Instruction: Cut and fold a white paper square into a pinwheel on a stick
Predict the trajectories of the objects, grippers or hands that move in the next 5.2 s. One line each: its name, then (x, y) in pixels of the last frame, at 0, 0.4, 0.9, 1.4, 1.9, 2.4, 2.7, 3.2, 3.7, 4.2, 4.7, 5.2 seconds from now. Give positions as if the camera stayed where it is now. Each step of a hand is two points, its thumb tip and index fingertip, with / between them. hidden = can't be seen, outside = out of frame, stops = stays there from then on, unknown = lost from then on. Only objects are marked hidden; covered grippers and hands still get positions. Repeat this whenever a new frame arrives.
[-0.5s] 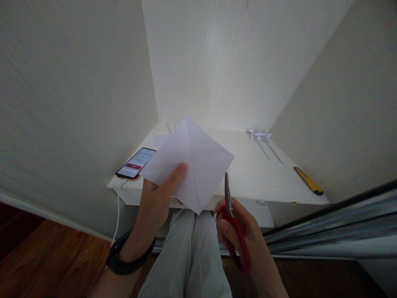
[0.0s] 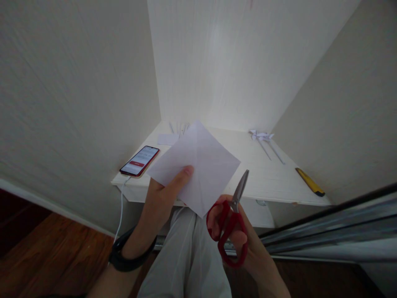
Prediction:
creased white paper square: hidden (197, 167) (200, 156) (200, 155) (201, 155) (197, 155) (202, 161) (211, 165) (204, 166) (200, 166) (203, 171) (204, 168)
red-handled scissors: (233, 214) (232, 216) (231, 214) (216, 204) (207, 197) (206, 203) (206, 199) (211, 208) (221, 217) (224, 221) (221, 226) (221, 228)
right hand: (243, 234)/(219, 208) (243, 245)/(212, 203) (230, 235)/(213, 196) (211, 232)/(203, 188) (220, 216)/(207, 203) (224, 222)/(212, 211) (227, 212)/(210, 206) (202, 238)/(205, 210) (205, 236)/(207, 205) (226, 239)/(218, 228) (221, 239)/(214, 233) (218, 241)/(213, 233)

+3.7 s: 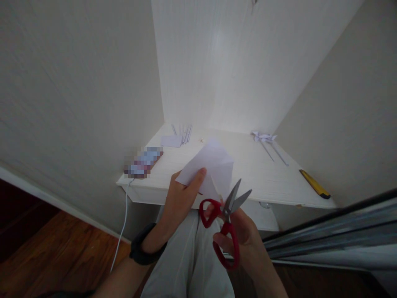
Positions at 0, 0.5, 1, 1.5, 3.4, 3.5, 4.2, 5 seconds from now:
creased white paper square: (208, 167) (204, 167) (207, 171) (208, 168) (215, 177) (216, 177) (213, 181) (201, 171)
red-handled scissors: (225, 217) (228, 220) (225, 226) (225, 227) (226, 223) (227, 224) (226, 224) (235, 237)
left hand: (203, 167)/(204, 176) (196, 169)/(194, 176) (203, 171)/(201, 183) (203, 170)/(203, 177) (210, 183)/(205, 202) (209, 183)/(204, 200) (200, 176)/(198, 188) (184, 173)/(182, 184)
right hand: (210, 235)/(211, 205) (231, 237)/(222, 228) (226, 237)/(218, 232) (223, 239)/(217, 232) (222, 223)/(219, 244) (219, 221)/(220, 242) (215, 226)/(217, 226) (227, 244)/(229, 236)

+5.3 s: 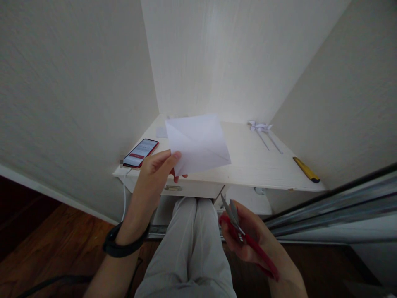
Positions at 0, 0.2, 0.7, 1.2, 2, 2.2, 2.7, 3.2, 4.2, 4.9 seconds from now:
creased white paper square: (197, 145) (211, 153) (223, 166) (219, 165) (222, 162) (223, 161) (201, 141) (201, 138) (208, 145) (205, 144)
red-handled scissors: (239, 232) (240, 207) (252, 193) (259, 189) (264, 191) (268, 189) (241, 208) (222, 219) (215, 212) (213, 208)
left hand: (180, 155)/(178, 172) (195, 162)/(193, 176) (211, 180)/(206, 195) (207, 181)/(201, 197) (212, 181)/(204, 199) (214, 182)/(204, 204) (194, 166)/(190, 186) (196, 165)/(190, 190) (199, 168)/(194, 189) (198, 167)/(191, 186)
right hand: (246, 253)/(229, 227) (230, 223)/(232, 205) (225, 194)/(235, 193) (233, 184)/(241, 188) (232, 187)/(246, 186) (236, 186)/(246, 181) (229, 209)/(228, 207) (222, 224)/(211, 215) (214, 216)/(207, 215) (210, 208)/(205, 213)

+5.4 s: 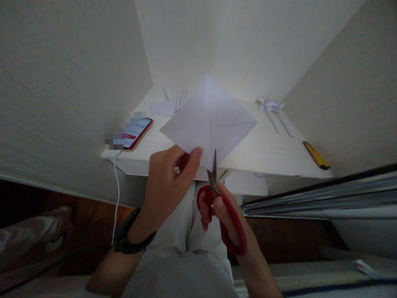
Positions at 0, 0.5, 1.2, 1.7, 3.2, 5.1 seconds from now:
creased white paper square: (208, 125) (209, 126) (208, 127) (208, 128) (211, 131) (224, 145)
left hand: (200, 150)/(192, 173) (202, 151)/(192, 174) (199, 152)/(190, 176) (200, 152)/(189, 177) (201, 154)/(190, 178) (206, 162)/(191, 190)
right hand: (213, 197)/(205, 199) (214, 196)/(205, 198) (212, 196)/(206, 201) (210, 198)/(207, 204) (210, 199)/(209, 207) (229, 228)/(202, 204)

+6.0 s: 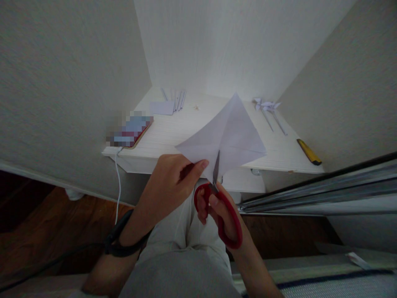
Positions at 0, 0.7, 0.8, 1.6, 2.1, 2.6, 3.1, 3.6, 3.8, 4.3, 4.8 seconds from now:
creased white paper square: (223, 143) (221, 142) (221, 142) (221, 141) (221, 142) (213, 145) (216, 149) (219, 152) stops
left hand: (208, 161)/(189, 187) (207, 161)/(189, 188) (206, 162)/(188, 188) (207, 161)/(187, 188) (207, 161)/(188, 188) (205, 161)/(195, 179) (207, 163)/(197, 177) (210, 167)/(199, 180) (209, 167)/(198, 182) stops
right hand: (207, 193)/(205, 197) (212, 195)/(205, 200) (211, 193)/(205, 200) (211, 193)/(206, 202) (211, 191)/(206, 203) (208, 193)/(207, 202) (214, 200)/(202, 204) (216, 196)/(202, 206) (215, 195)/(203, 208) (217, 198)/(203, 202) (215, 197)/(204, 204)

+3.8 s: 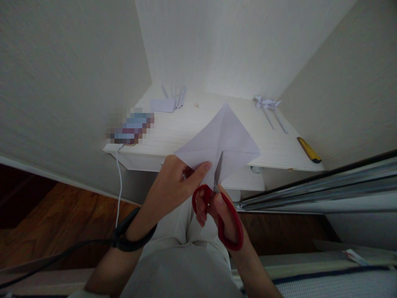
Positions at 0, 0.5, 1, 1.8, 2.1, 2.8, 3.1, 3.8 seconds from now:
creased white paper square: (219, 149) (220, 148) (220, 148) (223, 152) (223, 152) (222, 152) (219, 154) (209, 157)
red-handled scissors: (216, 196) (216, 196) (217, 196) (218, 198) (217, 198) (216, 197) (215, 196) (209, 189)
left hand: (209, 164)/(198, 178) (210, 164)/(199, 178) (209, 165)/(199, 180) (211, 167)/(199, 184) (211, 168)/(198, 185) (210, 168)/(199, 181) (209, 170)/(199, 184) (201, 170)/(198, 178)
right hand: (215, 191)/(203, 204) (217, 194)/(203, 198) (215, 193)/(204, 200) (217, 194)/(202, 197) (216, 195)/(200, 196) (213, 193)/(199, 197) (214, 192)/(199, 201) (206, 184)/(194, 192)

